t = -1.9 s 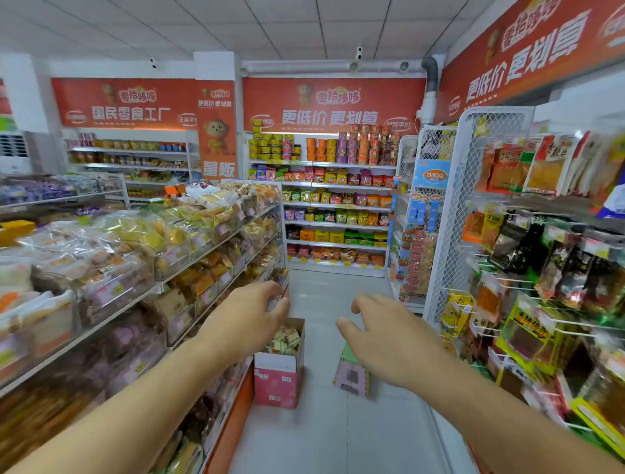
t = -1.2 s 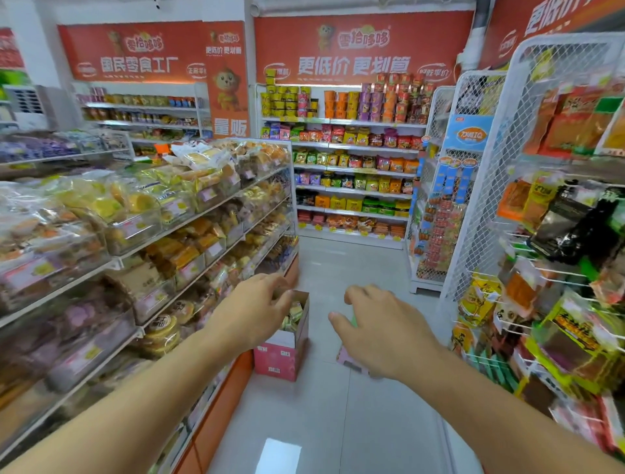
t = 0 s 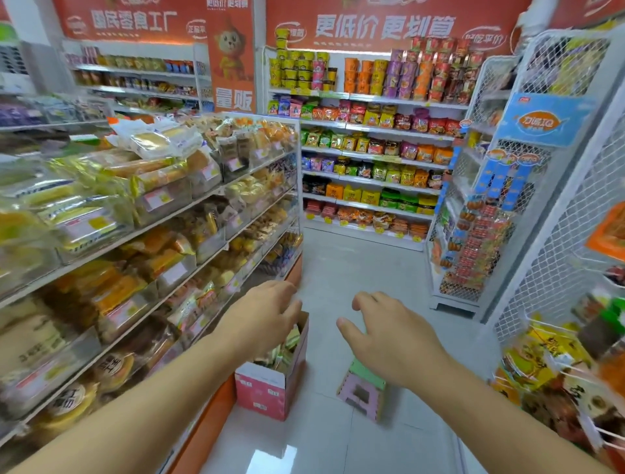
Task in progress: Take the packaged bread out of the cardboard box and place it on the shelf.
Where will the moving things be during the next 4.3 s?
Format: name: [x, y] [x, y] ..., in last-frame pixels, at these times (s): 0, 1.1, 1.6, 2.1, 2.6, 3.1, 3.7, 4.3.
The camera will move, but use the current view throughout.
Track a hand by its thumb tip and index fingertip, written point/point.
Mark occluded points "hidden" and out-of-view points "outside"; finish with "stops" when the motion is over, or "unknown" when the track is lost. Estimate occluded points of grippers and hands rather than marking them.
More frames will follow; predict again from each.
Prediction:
left hand: [299, 297]/[292, 297] [314, 216]/[310, 222] [298, 211]/[294, 214] [271, 224]/[267, 225] [264, 264]/[260, 271] [268, 322]/[261, 325] [277, 325]/[268, 326] [275, 334]/[265, 335]
right hand: [341, 315]/[356, 312] [335, 217]/[342, 219] [316, 208]/[320, 211] [286, 215]/[290, 218] [273, 255]/[274, 259] [272, 317]/[268, 318] [281, 319]/[274, 319] [284, 326]/[275, 324]

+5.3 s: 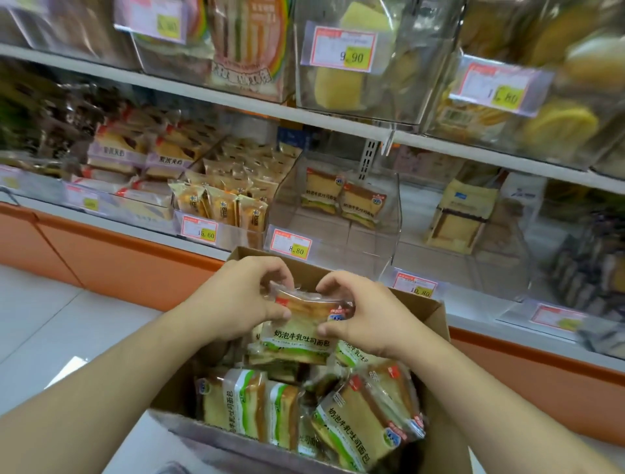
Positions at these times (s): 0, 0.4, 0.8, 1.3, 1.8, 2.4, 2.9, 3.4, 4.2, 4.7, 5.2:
packaged toast bread with green stripe: [303, 327] [344, 227] [318, 191] stops
packaged toast bread with green stripe: [361, 356] [361, 356] [361, 356] [361, 356] [361, 356] [361, 356] [361, 356] [361, 356] [358, 339] [353, 326] [347, 222]
left hand: [292, 316]/[289, 292] [300, 229]/[296, 188] [286, 209]/[284, 183] [279, 210]/[279, 194] [278, 211]/[279, 193] [278, 211]/[280, 192] [276, 213]/[278, 198] [280, 216]/[282, 197] [334, 296]/[341, 264] [335, 306]/[338, 277] [341, 219]/[340, 190]
right hand: [316, 331]/[319, 296] [357, 238]/[360, 216] [326, 189]/[330, 171] [320, 192]/[326, 182] [328, 188]/[332, 167] [354, 192]/[352, 170] [365, 187]/[359, 180] [368, 188]/[364, 165] [374, 337]/[376, 309] [369, 312]/[368, 307] [395, 217]/[395, 195]

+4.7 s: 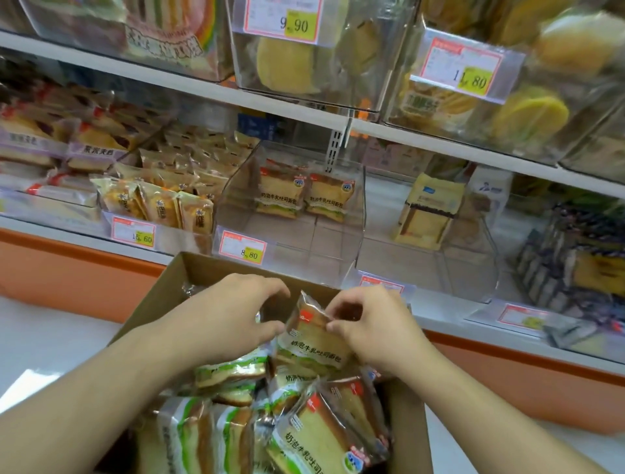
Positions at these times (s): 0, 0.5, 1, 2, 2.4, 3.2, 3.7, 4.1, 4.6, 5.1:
packaged toast bread with green stripe: [312, 338] [302, 222] [322, 200] [332, 202] [333, 204] [326, 200] stops
packaged toast bread with green stripe: hidden [342, 354] [342, 354] [342, 354] [342, 354] [342, 354] [337, 350] [337, 355] [315, 328] [296, 276]
left hand: [289, 321]/[294, 286] [291, 221]/[289, 187] [317, 191]/[314, 171] [328, 210]/[337, 175] [326, 211]/[335, 175] [329, 243]/[329, 202] [314, 352]/[315, 312] [307, 335]/[306, 306] [294, 332]/[298, 290] [273, 269]/[270, 248]
right hand: [328, 323]/[327, 318] [354, 218]/[354, 192] [354, 237]/[364, 195] [355, 242]/[363, 199] [356, 243]/[363, 200] [351, 259]/[361, 212] [343, 348]/[340, 316] [335, 339]/[337, 324] [315, 309]/[307, 295] [305, 293]/[307, 242]

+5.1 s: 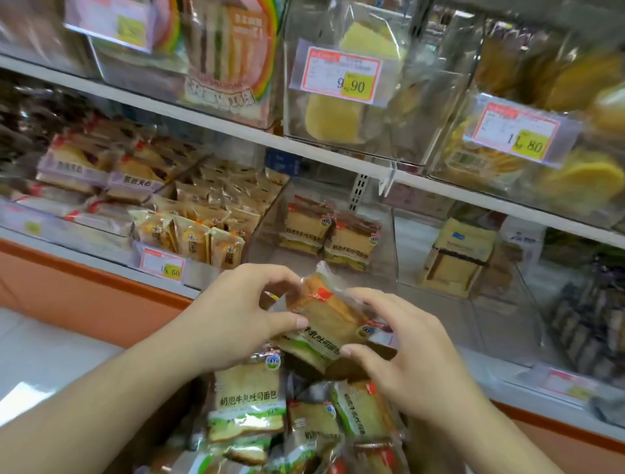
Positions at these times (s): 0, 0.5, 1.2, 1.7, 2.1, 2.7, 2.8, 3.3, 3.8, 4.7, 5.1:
packaged toast bread with green stripe: [324, 323] [308, 226] [302, 235] stops
packaged toast bread with green stripe: [247, 396] [247, 396] [247, 396] [247, 396] [247, 396] [248, 395] [246, 396] [258, 401] [332, 276] [351, 244] [352, 249]
left hand: [308, 320]/[306, 296] [270, 256]/[266, 206] [261, 264]/[263, 218] [269, 263]/[271, 210] [270, 327]/[277, 273] [250, 400]/[253, 334] [246, 397]/[251, 345] [259, 388]/[259, 367] [317, 295]/[343, 255] [340, 230]/[351, 209] [343, 238]/[355, 210]
right hand: [340, 348]/[344, 292] [322, 230]/[329, 207] [307, 236]/[316, 217] [313, 239]/[318, 210] [309, 346]/[310, 311] [289, 393]/[283, 358] [289, 392]/[284, 360] [295, 390]/[295, 335] [372, 290]/[369, 259] [367, 242]/[368, 224] [370, 243]/[370, 228]

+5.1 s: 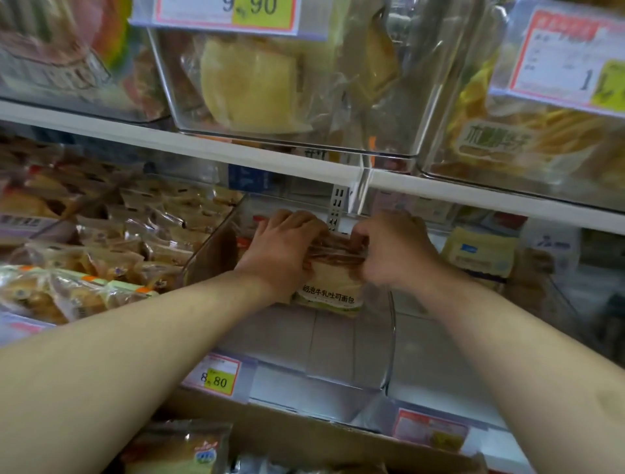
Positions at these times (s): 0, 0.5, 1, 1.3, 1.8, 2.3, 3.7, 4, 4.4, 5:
packaged toast bread with green stripe: outside outside outside outside outside outside [262, 266] [260, 278] [256, 279] [239, 284]
left hand: [316, 268]/[329, 228] [325, 270]/[334, 227] [329, 261]/[330, 233] [331, 287]/[331, 242] outside outside [181, 330]/[183, 251] [178, 330]/[184, 255] [177, 331]/[184, 255] [166, 364]/[187, 286]
right hand: [354, 272]/[352, 250] [349, 271]/[350, 252] [354, 273]/[351, 245] [371, 302]/[377, 251] outside outside [286, 266]/[285, 240] [274, 274]/[273, 248] [270, 273]/[275, 251] [272, 319]/[274, 282]

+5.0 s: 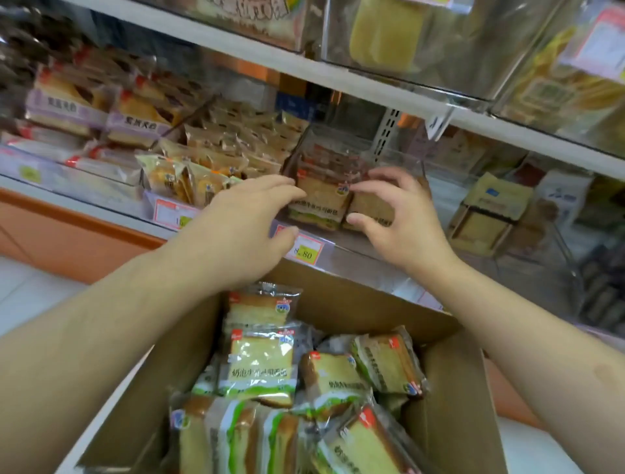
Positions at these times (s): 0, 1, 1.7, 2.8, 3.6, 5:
packaged toast bread with green stripe: [363, 445] [364, 403] [402, 204] [376, 218] [383, 217] [380, 230]
left hand: [300, 224]/[307, 179] [362, 371]/[350, 337] [381, 219]/[396, 154] [362, 204]/[377, 180] [374, 201]/[381, 177] [314, 336]/[311, 315]
right hand: [350, 216]/[352, 190] [378, 389]/[366, 345] [432, 217]/[439, 186] [404, 212]/[401, 195] [403, 203]/[405, 187] [321, 416]/[310, 344]

